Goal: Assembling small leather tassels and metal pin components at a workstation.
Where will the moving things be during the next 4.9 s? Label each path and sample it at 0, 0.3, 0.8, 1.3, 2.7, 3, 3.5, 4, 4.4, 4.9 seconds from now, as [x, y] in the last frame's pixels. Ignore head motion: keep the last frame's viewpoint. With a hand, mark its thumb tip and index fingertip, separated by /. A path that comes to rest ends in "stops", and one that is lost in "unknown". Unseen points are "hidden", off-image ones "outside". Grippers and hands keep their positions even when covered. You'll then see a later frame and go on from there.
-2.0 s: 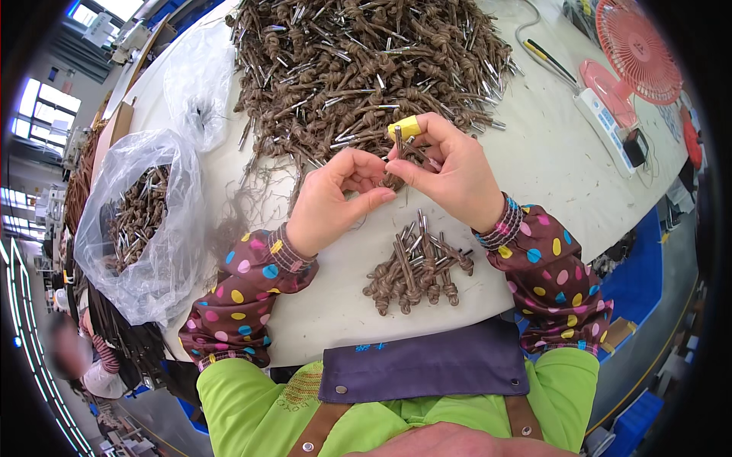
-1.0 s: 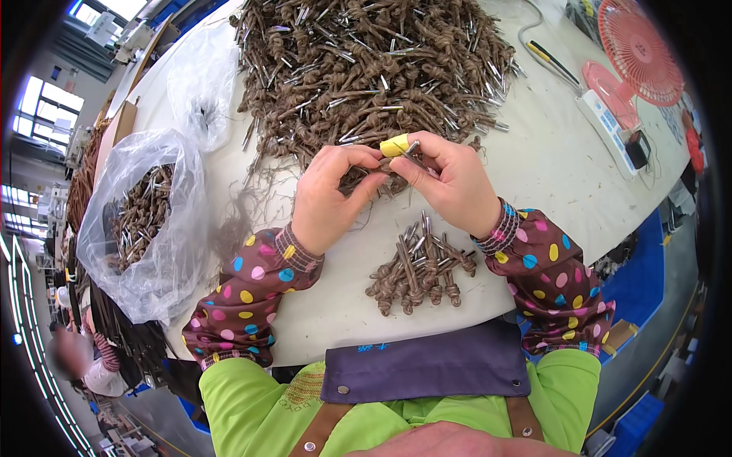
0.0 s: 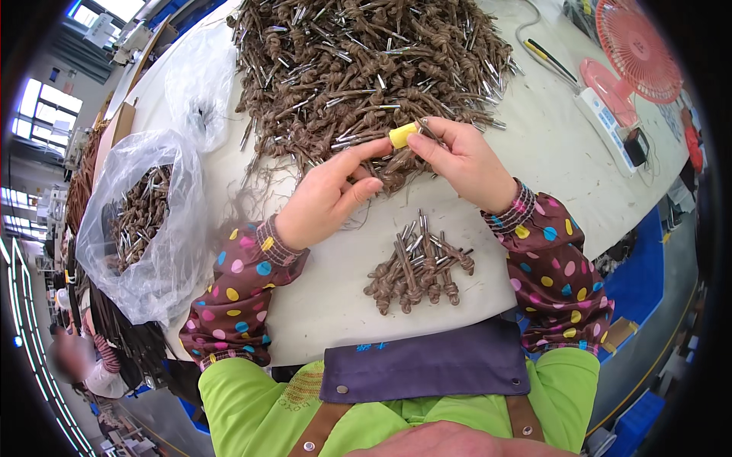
small metal thread snips: [430, 135] [434, 133] [421, 147] [405, 173] [448, 122] [435, 149] [402, 168] [422, 161] [427, 157] [431, 254]
knotted brown tassel with metal tips: [397, 163] [398, 168] [389, 184] [375, 169] [399, 154] [392, 163] [390, 175] [388, 176] [395, 165] [397, 266]
left hand: [368, 177]/[376, 137] [368, 186]/[373, 167] [376, 181]/[381, 182] [367, 174]/[366, 164] [381, 178]/[387, 159] [374, 175]/[382, 164] [375, 180]/[384, 170] [374, 180]/[384, 167] [367, 172]/[378, 155] [331, 240]/[354, 225]
right hand: [408, 139]/[405, 144] [412, 141]/[410, 144] [401, 160]/[386, 137] [391, 187]/[404, 171] [417, 125]/[415, 119] [411, 147]/[421, 116] [403, 175]/[418, 163] [401, 169]/[414, 155] [416, 174]/[424, 152] [425, 267]/[426, 247]

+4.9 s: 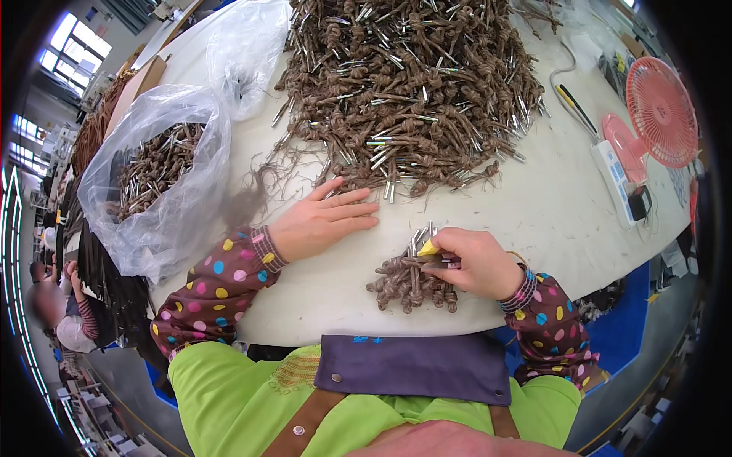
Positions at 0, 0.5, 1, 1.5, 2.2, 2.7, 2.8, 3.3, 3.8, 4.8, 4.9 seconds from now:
small metal thread snips: [438, 260] [425, 212] [423, 153] [458, 150] [438, 156] [433, 163] [433, 163] [424, 163] [397, 178] [411, 180] [411, 180]
knotted brown tassel with metal tips: [406, 265] [389, 267] hidden hidden hidden hidden hidden hidden hidden hidden hidden
knotted brown tassel with metal tips: hidden hidden [383, 150] [410, 140] [379, 142] [381, 153] [381, 155] [373, 170] [375, 176] stops
left hand: [344, 230]/[370, 220] [351, 190]/[356, 178] [374, 140]/[379, 140] [283, 139]/[286, 120] [323, 146]/[328, 131] [355, 162]/[356, 140] [354, 161]/[356, 146] [353, 159]/[352, 153] [367, 176]/[363, 170] [356, 182]/[362, 157] [354, 183]/[362, 159]
right hand: [430, 272]/[435, 253] [407, 225]/[411, 200] [396, 159]/[402, 137] [431, 148]/[428, 137] [408, 154]/[406, 146] [404, 162]/[402, 151] [403, 164]/[401, 153] [400, 172]/[412, 140] [388, 185]/[405, 173] [390, 185]/[394, 178] [390, 185]/[393, 179]

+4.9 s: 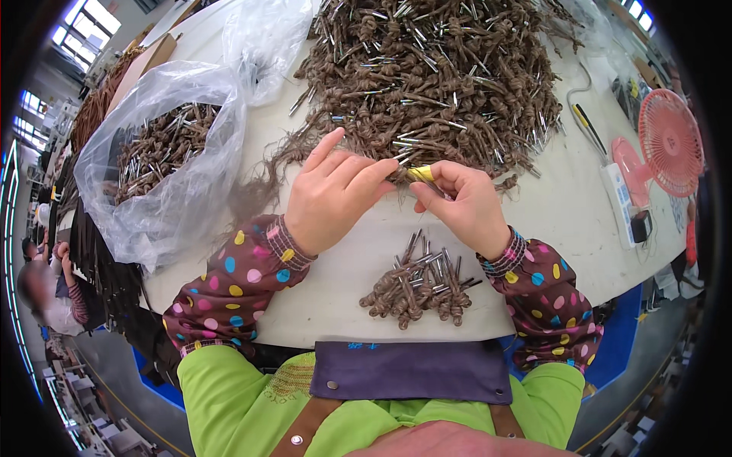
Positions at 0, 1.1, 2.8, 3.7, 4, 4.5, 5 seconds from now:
small metal thread snips: [435, 186] [408, 179] [455, 183] [419, 202] [417, 206] [445, 177] [466, 174]
knotted brown tassel with metal tips: [403, 177] [402, 196] [406, 205] [388, 189] [390, 195] [392, 203] [409, 188]
left hand: [378, 183]/[391, 160] [384, 178]/[378, 171] [391, 202]/[391, 203] [385, 187]/[380, 187] [390, 194]/[384, 192] [393, 197]/[388, 198] [348, 138]/[346, 144]
right hand: [414, 189]/[417, 183] [403, 185]/[421, 176] [428, 191]/[432, 177] [405, 208]/[425, 199] [404, 214]/[423, 205] [418, 185]/[426, 171] [435, 175]/[438, 161]

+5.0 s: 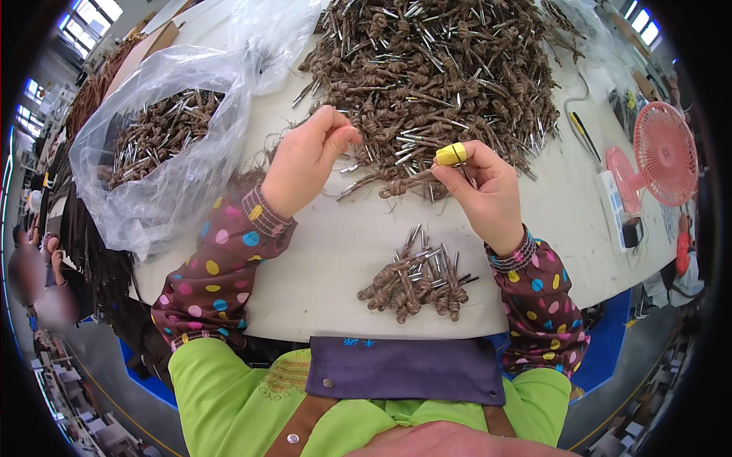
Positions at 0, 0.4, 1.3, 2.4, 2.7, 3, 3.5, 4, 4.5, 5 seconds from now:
small metal thread snips: [467, 171] [463, 169] [447, 175] [448, 183] [452, 170] [451, 179] [462, 173] [446, 176] [426, 194] [421, 200]
knotted brown tassel with metal tips: [409, 183] [415, 174] [420, 205] [413, 185] [412, 186] [411, 193] [418, 195] [408, 205] [396, 186] [397, 192]
left hand: [351, 130]/[348, 136] [393, 191]/[400, 173] [391, 200]/[404, 183] [401, 192]/[405, 180] [396, 187]/[404, 180] [402, 183]/[412, 189] [401, 193]/[399, 190] [405, 191]/[409, 203] [393, 181]/[397, 183] [395, 190]/[395, 188]
right hand: [436, 171]/[440, 158] [436, 167]/[452, 140] [440, 170]/[444, 137] [413, 186]/[428, 168] [416, 172]/[424, 162] [417, 175]/[428, 166] [425, 171]/[437, 156] [415, 182]/[431, 136] [416, 198]/[430, 192] [414, 205]/[427, 195]

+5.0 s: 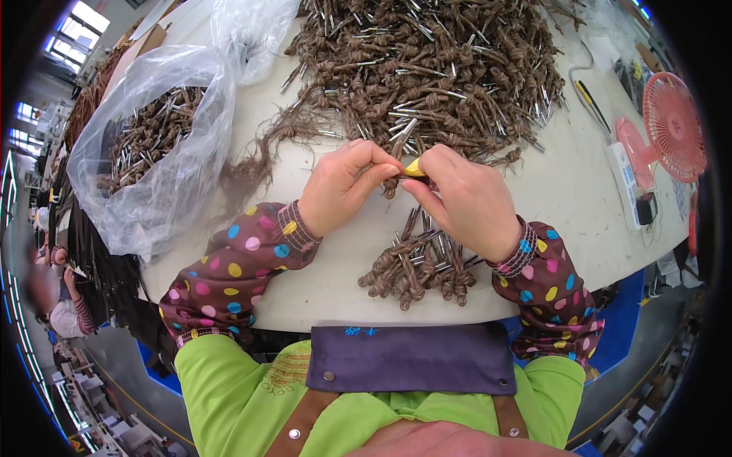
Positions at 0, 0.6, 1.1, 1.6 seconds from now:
small metal thread snips: [419, 179] [415, 182] [452, 142] [459, 153]
knotted brown tassel with metal tips: [393, 171] [390, 175] [405, 175] [415, 191]
left hand: [391, 169]/[391, 168] [393, 172]/[391, 169] [395, 179]/[397, 177] [395, 181]/[418, 180]
right hand: [412, 185]/[425, 173] [408, 188]/[422, 175] [417, 155]/[419, 137] [430, 168]/[421, 139]

